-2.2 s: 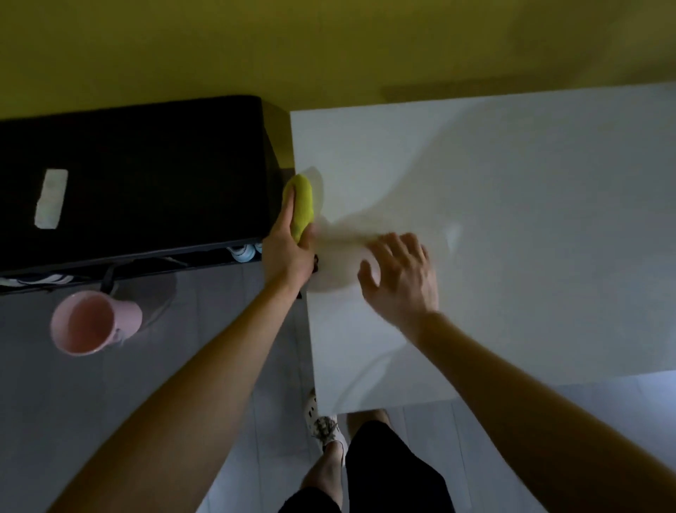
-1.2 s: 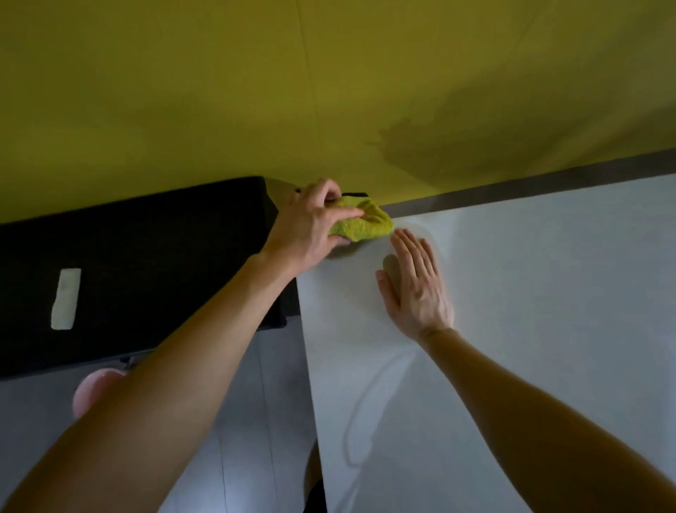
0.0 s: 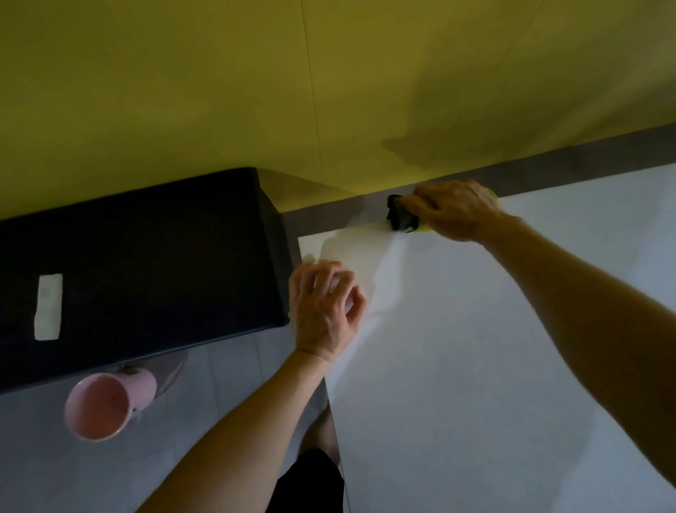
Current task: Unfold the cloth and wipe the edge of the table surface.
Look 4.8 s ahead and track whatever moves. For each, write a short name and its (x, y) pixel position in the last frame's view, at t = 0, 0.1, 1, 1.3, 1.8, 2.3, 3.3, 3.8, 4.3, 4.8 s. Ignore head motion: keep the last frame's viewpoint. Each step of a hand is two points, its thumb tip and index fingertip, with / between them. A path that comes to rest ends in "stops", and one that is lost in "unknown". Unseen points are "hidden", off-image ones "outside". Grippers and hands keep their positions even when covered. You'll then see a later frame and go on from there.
yellow cloth with black trim: (419, 215) (434, 208) (386, 224) (328, 232) (311, 233) (438, 206) (560, 177) (484, 199) (451, 204) (478, 197)
left hand: (352, 285)/(349, 284) (351, 285)/(349, 284) (351, 354)/(342, 298) (350, 356)/(341, 297) (352, 361)/(343, 296) (413, 346)/(339, 296) (515, 355)/(427, 269) (512, 355)/(427, 268) (516, 357)/(431, 267) (500, 348)/(427, 264)
right hand: (403, 199)/(433, 210) (398, 197)/(421, 213) (375, 221)/(381, 219) (295, 235)/(312, 232) (274, 248)/(292, 234) (409, 200)/(421, 209) (541, 170)/(551, 183) (469, 203)/(477, 201) (436, 213)/(437, 210) (461, 204)/(464, 201)

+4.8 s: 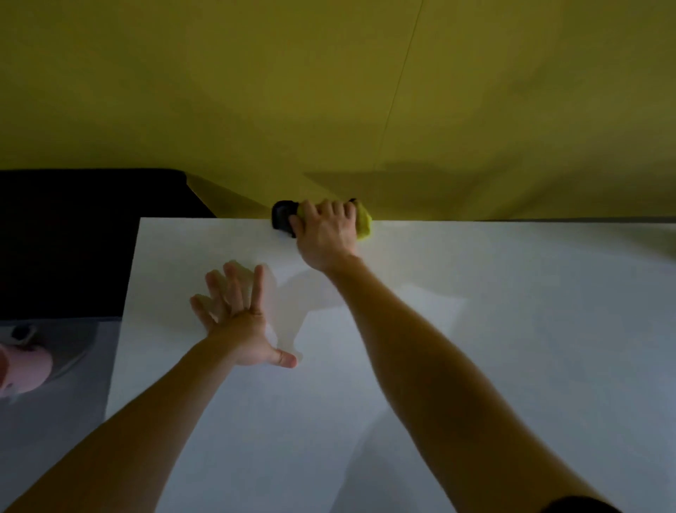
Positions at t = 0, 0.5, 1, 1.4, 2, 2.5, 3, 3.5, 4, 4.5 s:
yellow cloth with black trim: (322, 218) (516, 218) (536, 216) (443, 219) (529, 222) (532, 222) (561, 223) (600, 219) outside outside
left hand: (305, 357)/(253, 264) (414, 293)/(401, 259) (408, 290)/(393, 258) (407, 290)/(393, 257) (407, 291)/(395, 258) (468, 278)/(459, 255) (502, 279)/(496, 253) (505, 280)/(500, 254) (503, 280)/(497, 255) outside
right hand: (299, 219)/(315, 221) (493, 214)/(503, 221) (522, 216)/(528, 221) (425, 220)/(434, 222) (506, 213)/(514, 220) (511, 212)/(514, 217) (542, 216)/(544, 222) (582, 208)/(587, 213) (648, 313)/(670, 300) outside

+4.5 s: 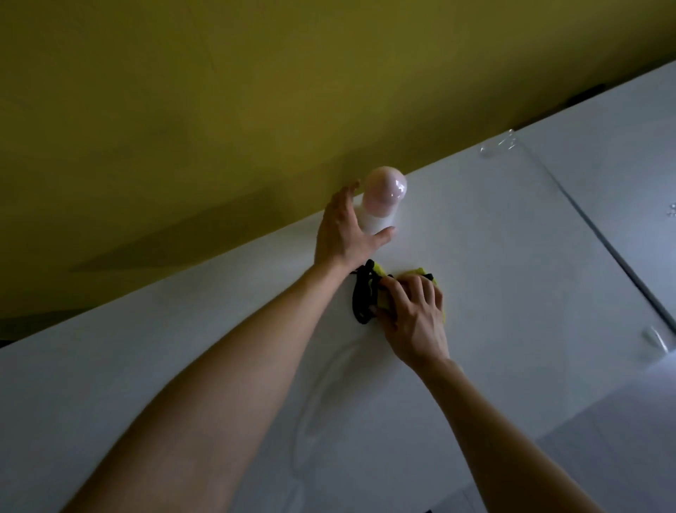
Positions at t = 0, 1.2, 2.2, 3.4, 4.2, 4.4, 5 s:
yellow cloth with black trim: (393, 291) (296, 203) (224, 251) (334, 197) (406, 162) (405, 167) (407, 168)
pink and white bottle: (381, 199) (127, 373) stops
left hand: (394, 230)/(354, 187) (269, 323)/(247, 298) (267, 323)/(247, 294) (388, 269)/(361, 241) (386, 265)/(362, 240) (386, 270)/(362, 244) (385, 272)/(362, 245)
right hand: (379, 306)/(388, 279) (285, 212)/(294, 191) (203, 259)/(228, 255) (317, 207)/(327, 204) (386, 170)/(398, 165) (383, 177)/(395, 170) (391, 180)/(399, 171)

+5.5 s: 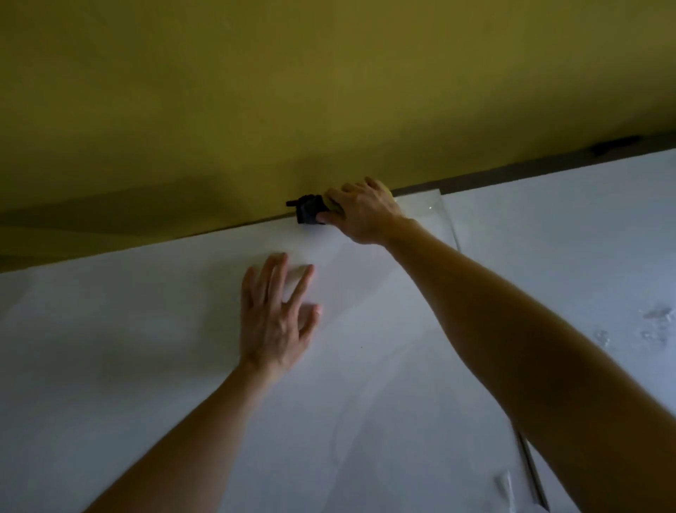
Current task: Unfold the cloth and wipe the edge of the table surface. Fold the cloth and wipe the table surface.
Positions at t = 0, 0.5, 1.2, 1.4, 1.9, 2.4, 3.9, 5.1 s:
yellow cloth with black trim: (338, 206) (406, 192) (554, 467) (594, 480) (645, 449) (602, 411) (559, 294) (545, 241)
left hand: (315, 301)/(304, 260) (314, 302)/(306, 263) (412, 378)/(397, 340) outside/(541, 471) (573, 443)/(543, 396) (484, 477)/(453, 345) (490, 481)/(451, 351) (516, 369)/(423, 289)
right hand: (320, 212)/(336, 204) (385, 193)/(398, 193) (569, 501)/(564, 436) outside/(617, 463) outside (564, 432)/(569, 378) (531, 288)/(554, 236) (525, 247)/(516, 212)

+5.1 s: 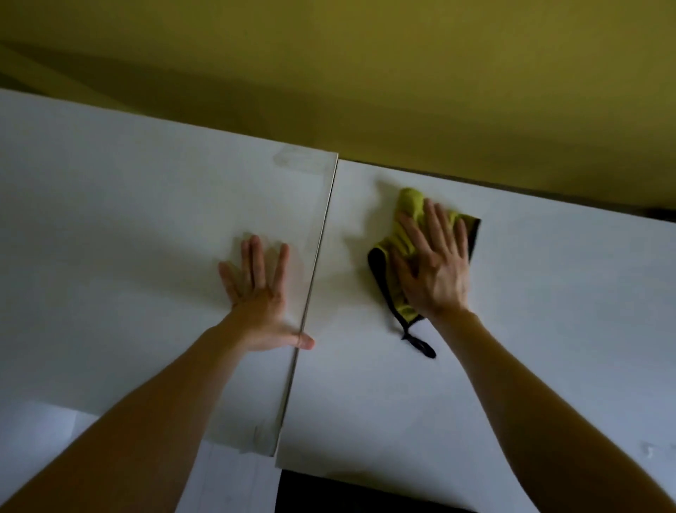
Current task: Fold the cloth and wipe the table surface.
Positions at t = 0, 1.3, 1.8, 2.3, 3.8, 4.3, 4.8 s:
yellow cloth with black trim: (419, 252) (351, 201) (474, 225) (512, 242) (321, 384) (311, 423) (316, 429)
left hand: (319, 349)/(279, 244) (319, 347)/(278, 243) (319, 351)/(281, 244) (320, 350)/(283, 240) (261, 432)/(249, 333) (260, 423)/(251, 330) (259, 428)/(255, 336)
right hand: (396, 248)/(407, 211) (324, 193)/(345, 153) (438, 211)/(477, 183) (481, 230)/(510, 206) (292, 388)/(298, 350) (269, 430)/(289, 395) (274, 428)/(298, 391)

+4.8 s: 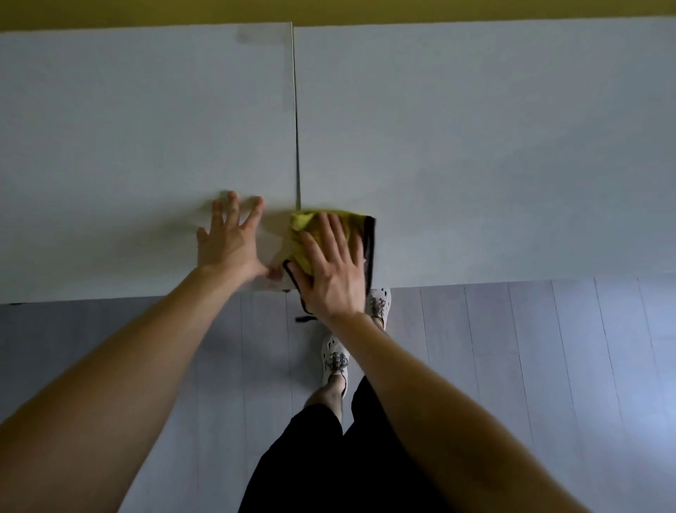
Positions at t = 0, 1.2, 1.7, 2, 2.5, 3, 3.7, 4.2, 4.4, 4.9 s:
yellow cloth with black trim: (332, 254) (466, 168) (470, 130) (483, 115) (426, 79) (402, 56) (462, 51) (481, 68) (587, 34) (547, 51)
left hand: (281, 278)/(256, 193) (381, 225)/(370, 123) (378, 224)/(371, 118) (393, 207)/(376, 119) (383, 163)/(372, 67) (383, 164)/(374, 65) (385, 161)/(375, 61) (433, 176)/(418, 85) (461, 179)/(438, 84) (460, 181)/(439, 86)
right hand: (293, 258)/(308, 227) (435, 166)/(439, 133) (432, 130)/(443, 95) (458, 114)/(459, 89) (404, 80)/(403, 52) (375, 51)/(376, 27) (442, 43)/(445, 21) (459, 73)/(456, 45) (566, 24)/(577, 2) (525, 52)/(527, 29)

